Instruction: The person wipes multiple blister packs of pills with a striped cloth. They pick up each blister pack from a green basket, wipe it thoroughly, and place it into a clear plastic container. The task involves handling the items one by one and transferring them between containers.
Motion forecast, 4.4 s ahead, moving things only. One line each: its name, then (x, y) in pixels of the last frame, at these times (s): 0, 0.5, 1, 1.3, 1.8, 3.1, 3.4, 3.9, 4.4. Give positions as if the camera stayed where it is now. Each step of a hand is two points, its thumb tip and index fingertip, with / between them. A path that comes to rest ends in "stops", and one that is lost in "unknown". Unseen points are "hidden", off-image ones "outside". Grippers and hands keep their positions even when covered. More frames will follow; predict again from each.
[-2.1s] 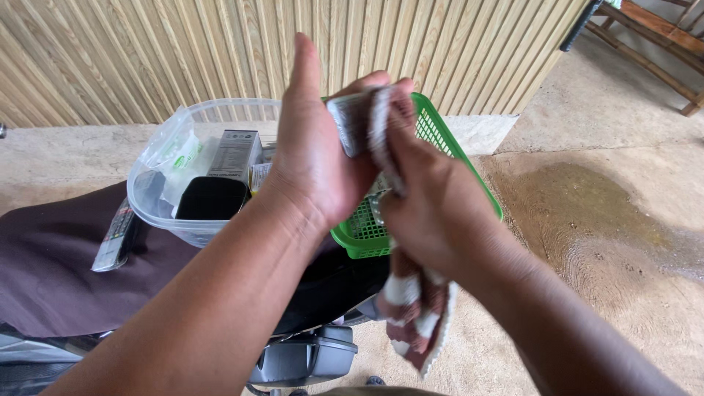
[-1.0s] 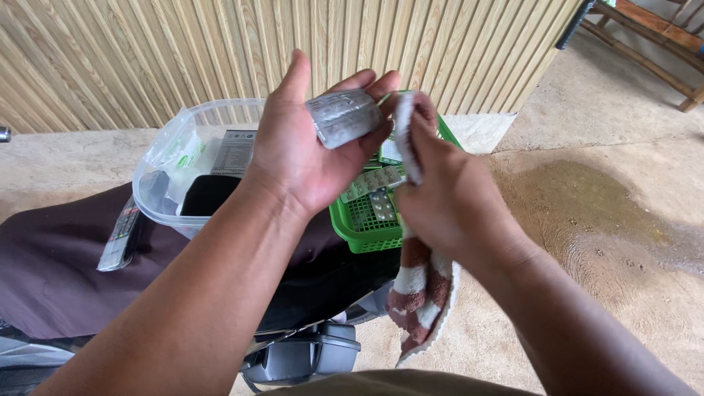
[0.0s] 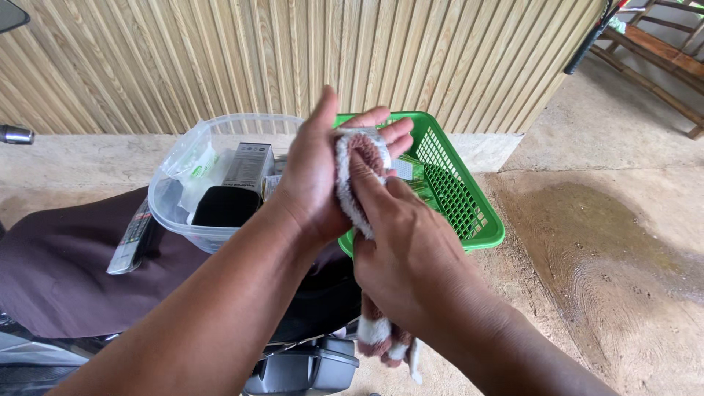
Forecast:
brown and white striped cloth: (380, 303) (411, 282) (401, 271) (424, 257) (447, 241) (478, 297) (501, 307) (508, 301) (506, 279)
white blister pack of oval pills: (365, 139) (359, 149) (372, 149) (396, 146) (387, 124) (266, 139) (279, 155) (292, 163) (292, 163)
silver blister pack of round pills: (380, 197) (380, 197) (380, 197) (380, 197) (380, 197) (380, 197) (380, 197) (393, 201) (469, 148)
left hand: (323, 88)/(392, 113) (317, 89)/(393, 108) (345, 74)/(383, 120) (373, 87)/(377, 112) (372, 75)/(414, 103) (261, 125)/(255, 119) (273, 132)/(265, 127) (380, 197)/(378, 183) (401, 135)/(399, 139)
right hand: (384, 233)/(370, 156) (400, 216)/(385, 153) (386, 174)/(380, 175) (425, 149)/(422, 160) (429, 116)/(422, 129) (470, 240)/(470, 209) (502, 249)/(507, 225) (500, 243)/(505, 217) (507, 210)/(505, 201)

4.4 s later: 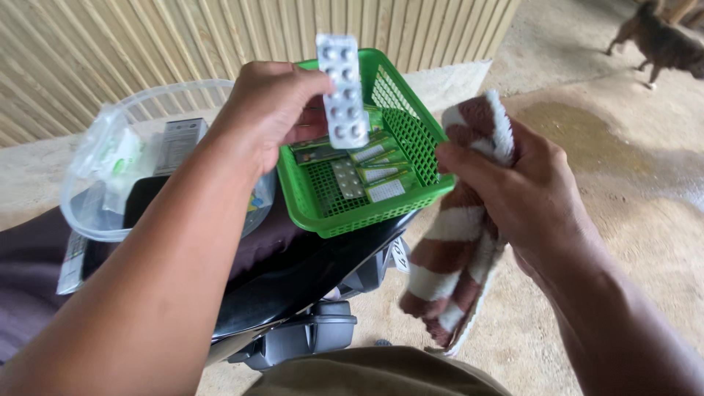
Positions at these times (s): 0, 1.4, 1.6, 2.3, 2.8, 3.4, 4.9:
brown and white striped cloth: (456, 229) (356, 232) (343, 240) (352, 201) (340, 214) (343, 203) (329, 220)
silver blister pack of round pills: (342, 91) (185, 139) hidden (166, 175) (103, 112) (108, 120) (102, 80)
left hand: (330, 93)/(331, 98) (263, 56)/(326, 56) (245, 56)/(317, 49) (266, 57)/(328, 84) (238, 49)/(297, 53) (227, 43)/(279, 43) (214, 39)/(289, 38)
right hand: (447, 156)/(448, 147) (352, 141)/(356, 124) (332, 151)/(334, 131) (294, 86)/(312, 113) (280, 115)/(311, 138) (289, 113)/(317, 137) (251, 150)/(271, 110)

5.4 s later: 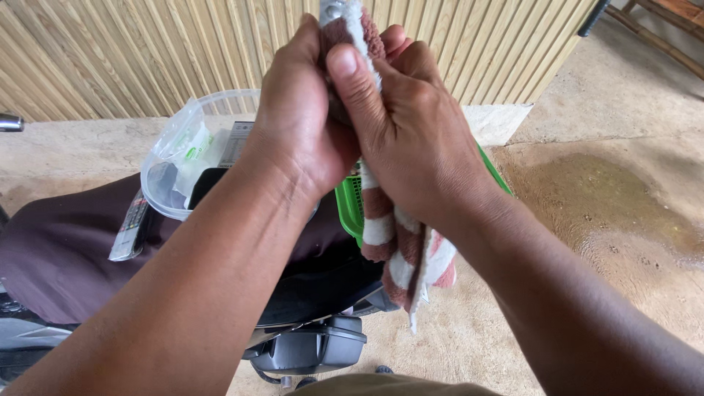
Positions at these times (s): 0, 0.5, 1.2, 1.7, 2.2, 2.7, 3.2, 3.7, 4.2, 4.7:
brown and white striped cloth: (391, 209) (377, 204) (397, 204) (376, 211) (366, 214) (361, 208) (381, 195) (405, 183) (408, 200) (409, 186)
silver blister pack of round pills: (336, 49) (341, 30) (372, 95) (362, 54) (350, 62) (351, 43) (330, 100) (313, 120) (382, 66) (328, 78)
left hand: (306, 24)/(373, 27) (339, 25)/(379, 25) (357, 47)/(411, 60) (348, 48)/(393, 63) (303, 41)/(382, 59) (296, 18)/(358, 31) (337, 35)/(379, 47) (326, 57)/(374, 69) outside/(411, 72) outside
right hand: (342, 75)/(341, 54) (350, 82)/(348, 85) (391, 73)/(369, 78) (372, 108)/(356, 119) (356, 127)/(346, 129) (352, 100)/(333, 109) (331, 182)/(362, 90) (356, 139)/(361, 72) (412, 33)/(403, 36) (375, 121)/(381, 66)

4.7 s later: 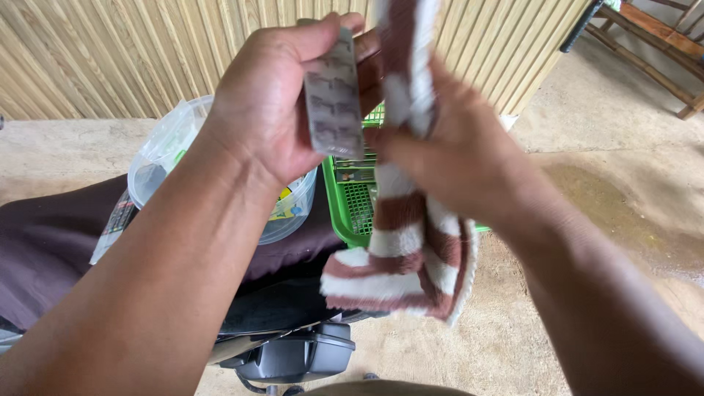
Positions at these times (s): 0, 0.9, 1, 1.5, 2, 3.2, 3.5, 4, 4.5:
brown and white striped cloth: (409, 198) (401, 247) (405, 249) (408, 242) (387, 250) (392, 255) (395, 230) (397, 257) (423, 213)
silver blister pack of round pills: (332, 90) (335, 109) (336, 108) (348, 140) (326, 133) (325, 94) (341, 116) (321, 105) (363, 123)
left hand: (327, 13)/(362, 13) (309, 66)/(381, 52) (304, 72)/(380, 66) (314, 83)/(387, 87) (282, 73)/(351, 85) (241, 52)/(347, 60) (314, 59)/(365, 66) (295, 65)/(338, 57) (298, 49)/(394, 68)
right hand: (378, 134)/(384, 80) (383, 200)/(357, 113) (384, 199)/(358, 113) (387, 198)/(370, 113) (356, 212)/(350, 141) (371, 209)/(354, 131) (386, 197)/(378, 119) (376, 213)/(363, 117) (406, 172)/(391, 96)

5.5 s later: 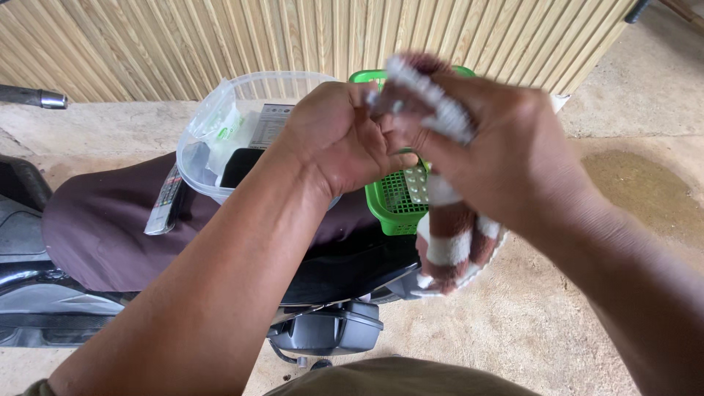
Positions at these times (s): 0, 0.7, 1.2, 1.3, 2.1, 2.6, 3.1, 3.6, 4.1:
brown and white striped cloth: (449, 198) (456, 174) (450, 195) (466, 185) (471, 208) (481, 264) (479, 256) (460, 255) (452, 260)
silver blister pack of round pills: (382, 101) (394, 82) (385, 92) (393, 91) (334, 70) (247, 76) (222, 76) (205, 77) (282, 62)
clear plastic container: (255, 137) (255, 137) (255, 137) (255, 137) (255, 137) (255, 137) (251, 143) (259, 137) (270, 145)
left hand: (378, 85)/(420, 91) (373, 61)/(415, 67) (376, 61)/(410, 64) (380, 68)/(403, 68) (301, 42)/(316, 59) (236, 78)/(255, 85) (229, 188)/(184, 201) (204, 101)/(198, 105) (282, 74)/(286, 67)
right hand: (410, 115)/(414, 82) (441, 120)/(448, 112) (428, 143)/(433, 113) (434, 127)/(438, 95) (461, 166)/(468, 137) (461, 233)/(483, 201) (461, 214)/(480, 194) (445, 217)/(462, 203) (433, 224)/(454, 219)

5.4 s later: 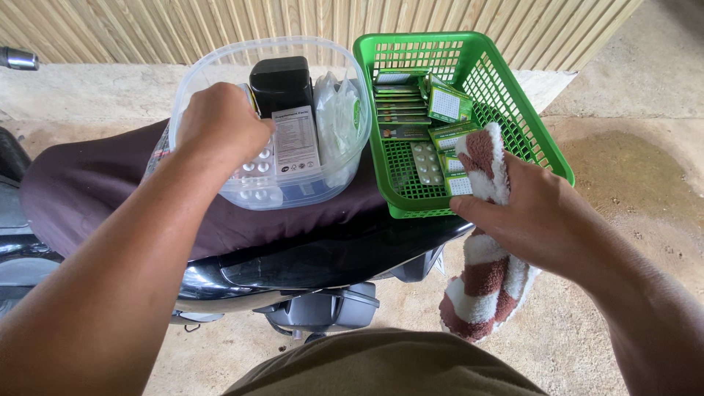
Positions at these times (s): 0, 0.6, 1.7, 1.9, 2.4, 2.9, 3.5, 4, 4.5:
brown and white striped cloth: (486, 236) (485, 237) (483, 239) (484, 239) (484, 240) (486, 240) (479, 233) (482, 228) (530, 241)
silver blister pack of round pills: (256, 160) hidden (256, 157) (256, 157) (256, 157) hidden hidden (274, 164) (255, 159)
white and purple fish oil box: (296, 143) (289, 127) (192, 48) (197, 48) (271, 102) (286, 122) (301, 146) stops
left hand: (277, 135)/(251, 138) (305, 137)/(251, 117) (97, 9)/(201, 23) (132, 22)/(206, 29) (287, 108)/(272, 113) (299, 138)/(278, 136) (271, 156)/(280, 149) (276, 177)/(278, 157) (224, 122)/(233, 107)
right hand: (456, 206)/(477, 198) (453, 204)/(476, 192) (449, 202)/(470, 191) (449, 203)/(471, 192) (451, 206)/(473, 194) (450, 204)/(478, 195) (442, 197)/(469, 191) (451, 186)/(472, 176) (502, 193)/(526, 190)

